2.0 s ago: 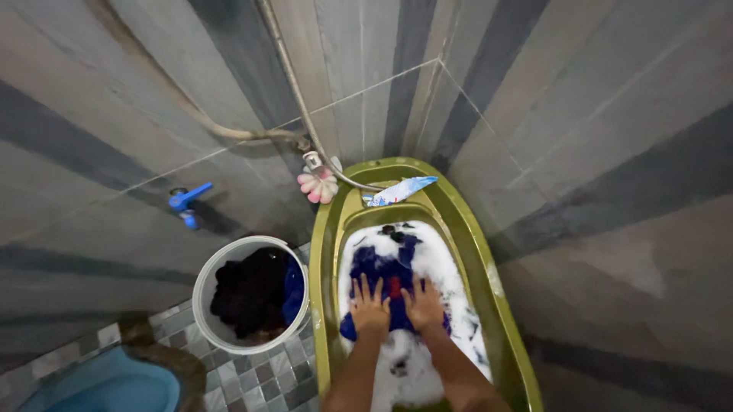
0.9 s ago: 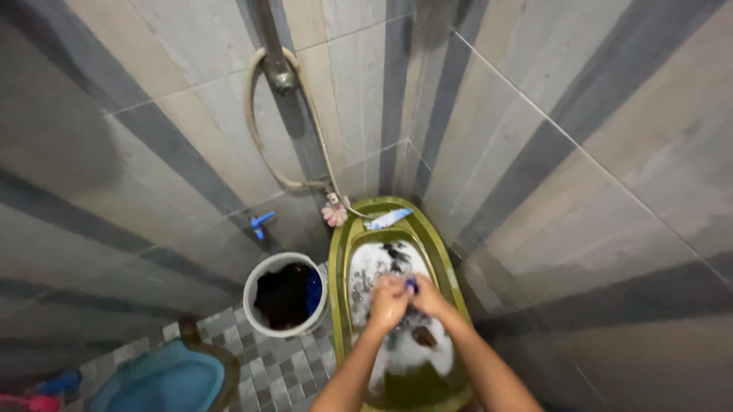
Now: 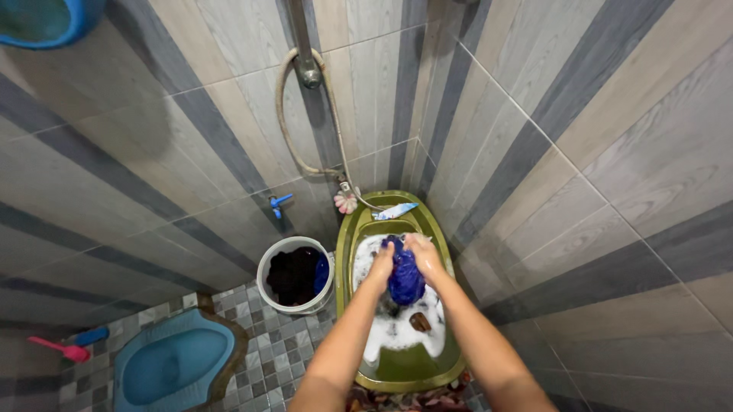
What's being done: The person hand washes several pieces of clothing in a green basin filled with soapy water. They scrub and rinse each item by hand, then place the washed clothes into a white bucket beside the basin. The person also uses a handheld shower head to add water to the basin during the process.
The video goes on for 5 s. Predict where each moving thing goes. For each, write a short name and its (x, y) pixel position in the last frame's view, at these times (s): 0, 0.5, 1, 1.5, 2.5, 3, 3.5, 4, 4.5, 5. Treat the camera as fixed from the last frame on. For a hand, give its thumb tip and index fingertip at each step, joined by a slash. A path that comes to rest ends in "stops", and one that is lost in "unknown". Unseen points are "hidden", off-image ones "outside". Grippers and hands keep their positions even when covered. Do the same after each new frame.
blue garment: (404, 275) (394, 278) (393, 279) (403, 280) (380, 263) (393, 287) (400, 292) (385, 281) (392, 253) (390, 264)
left hand: (391, 237)/(395, 239) (378, 259)/(392, 280) (401, 258)/(413, 269) (400, 260)/(408, 263) (384, 256)/(396, 260) (372, 259)/(387, 268) (386, 258)/(396, 261) (377, 239)/(380, 241) (348, 295)/(352, 299) (357, 320)/(358, 321)
right hand: (404, 237)/(401, 241) (391, 264)/(392, 251) (393, 254)/(386, 263) (408, 247)/(408, 256) (365, 277)/(375, 279) (384, 255)/(380, 255) (394, 266)/(393, 259) (393, 269)/(381, 256) (402, 244)/(393, 237) (368, 292)/(372, 275)

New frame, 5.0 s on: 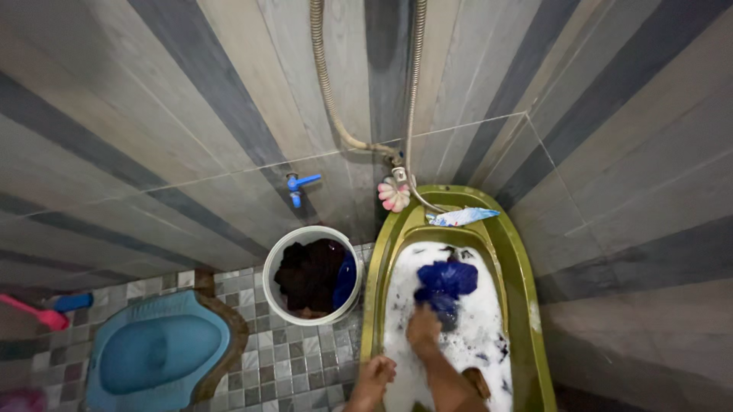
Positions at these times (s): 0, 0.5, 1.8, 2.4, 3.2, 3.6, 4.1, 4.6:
blue garment: (444, 286) (424, 308) (486, 330) (461, 292) (512, 347) (504, 332) (474, 318) (439, 345)
left hand: (394, 362)/(395, 363) (402, 317)/(416, 320) (514, 341)/(506, 319) (479, 286)/(476, 276) (499, 328)/(528, 341) (539, 392)/(530, 367) (502, 376)/(491, 355) (442, 368)/(405, 346)
right hand: (410, 318)/(418, 296) (406, 336)/(411, 341) (470, 278)/(488, 292) (472, 368)/(474, 338) (561, 345)/(531, 319) (502, 303)/(502, 305) (467, 308)/(474, 306) (454, 336)/(447, 329)

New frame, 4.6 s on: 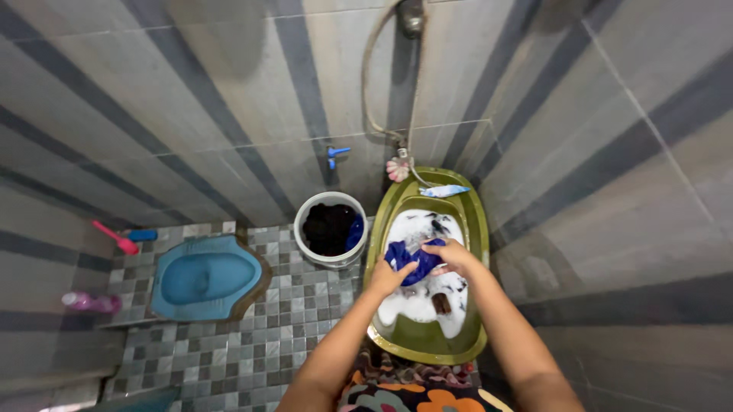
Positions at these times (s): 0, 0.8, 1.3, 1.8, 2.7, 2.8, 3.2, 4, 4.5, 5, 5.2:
blue garment: (415, 261) (315, 231) stops
black garment: hidden hidden hidden (437, 229) (410, 253) (412, 247) (438, 222) (450, 242) (491, 250) (468, 256) (442, 258)
left hand: (415, 266)/(391, 258) (325, 283)/(321, 290) (359, 281)/(354, 291) (383, 271)/(380, 271) (386, 270)/(385, 272) (392, 267)/(389, 268) (431, 242)/(426, 219) (443, 256)/(443, 227) (462, 245)/(464, 220) (485, 235)/(490, 228) (462, 237)/(461, 234)
right hand: (424, 247)/(421, 247) (343, 221)/(348, 213) (415, 264)/(420, 269) (428, 231)/(434, 225) (415, 237)/(418, 241) (419, 225)/(422, 229) (451, 195)/(452, 196) (482, 206)/(479, 204) (512, 212)/(507, 213) (487, 208)/(480, 223) (471, 224)/(466, 211)

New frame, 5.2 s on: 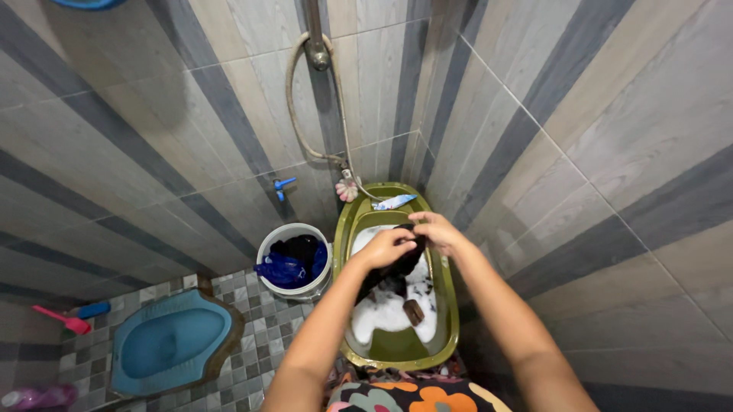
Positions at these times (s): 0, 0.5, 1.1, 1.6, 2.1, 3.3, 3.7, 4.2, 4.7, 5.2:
black garment: (395, 265) (396, 253) (397, 202) (380, 275) (384, 271) (390, 264) (399, 272) (398, 261) (392, 259) (383, 249)
left hand: (409, 242)/(409, 240) (380, 248)/(370, 250) (397, 195)/(393, 189) (355, 278)/(353, 275) (385, 280)/(379, 270) (378, 240)/(393, 261) (392, 237)/(398, 245) (388, 249)/(397, 263) (388, 237)/(396, 250) (381, 233)/(393, 239)
right hand: (414, 228)/(408, 218) (426, 241)/(419, 235) (399, 208)/(401, 178) (382, 276)/(390, 263) (388, 270)/(392, 257) (388, 242)/(383, 236) (398, 234)/(394, 248) (386, 235)/(391, 227) (390, 229)/(381, 245) (378, 249)/(383, 254)

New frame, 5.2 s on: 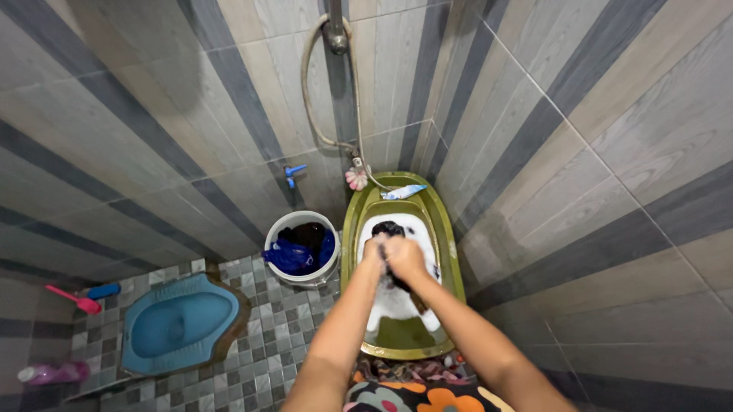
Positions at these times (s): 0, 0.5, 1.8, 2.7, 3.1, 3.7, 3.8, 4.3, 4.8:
black garment: (389, 243) (412, 257) (395, 253) (386, 231) (383, 260) (391, 265) (392, 257) (383, 253) (399, 264)
left hand: (388, 226)/(400, 232) (423, 246)/(425, 247) (366, 237)/(368, 226) (367, 260)/(367, 259) (354, 287)/(354, 285) (366, 281)/(367, 278) (366, 277)/(366, 276) (380, 229)/(393, 237) (396, 232)/(403, 246)
right hand: (385, 243)/(390, 248) (412, 210)/(410, 209) (433, 238)/(417, 238) (399, 242)/(392, 234) (389, 256)/(387, 252) (395, 247)/(403, 248) (400, 239)/(408, 239) (379, 245)/(382, 240) (397, 231)/(397, 228)

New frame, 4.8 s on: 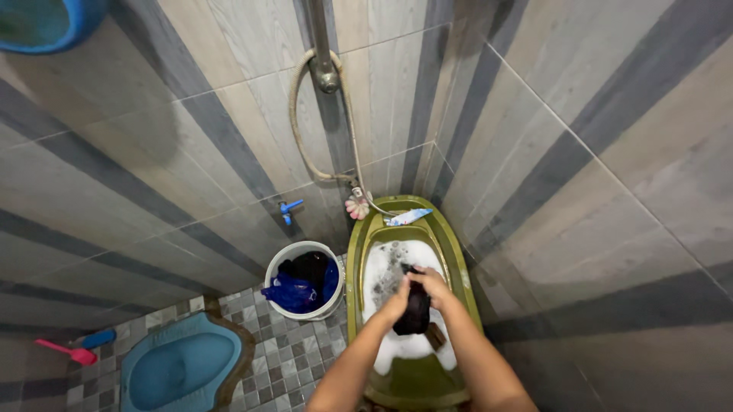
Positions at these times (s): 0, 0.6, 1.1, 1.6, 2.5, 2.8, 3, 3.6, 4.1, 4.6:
black garment: (413, 307) (420, 296) (395, 310) (405, 289) (415, 307) (425, 292) (419, 283) (401, 270) (428, 272) (424, 280)
left hand: (407, 274)/(416, 285) (428, 270)/(430, 273) (389, 265)/(406, 270) (380, 262)/(403, 269) (435, 280)/(434, 278) (436, 281)/(432, 280) (433, 266)/(431, 269) (369, 246)/(380, 278) (407, 264)/(424, 266) (438, 293)/(438, 292)
right hand: (408, 272)/(407, 267) (435, 252)/(431, 245) (379, 277)/(385, 283) (403, 262)/(400, 264) (403, 251)/(416, 254) (407, 246)/(420, 245) (439, 256)/(431, 234) (411, 287)/(415, 262) (455, 268)/(453, 251) (427, 239)/(426, 243)

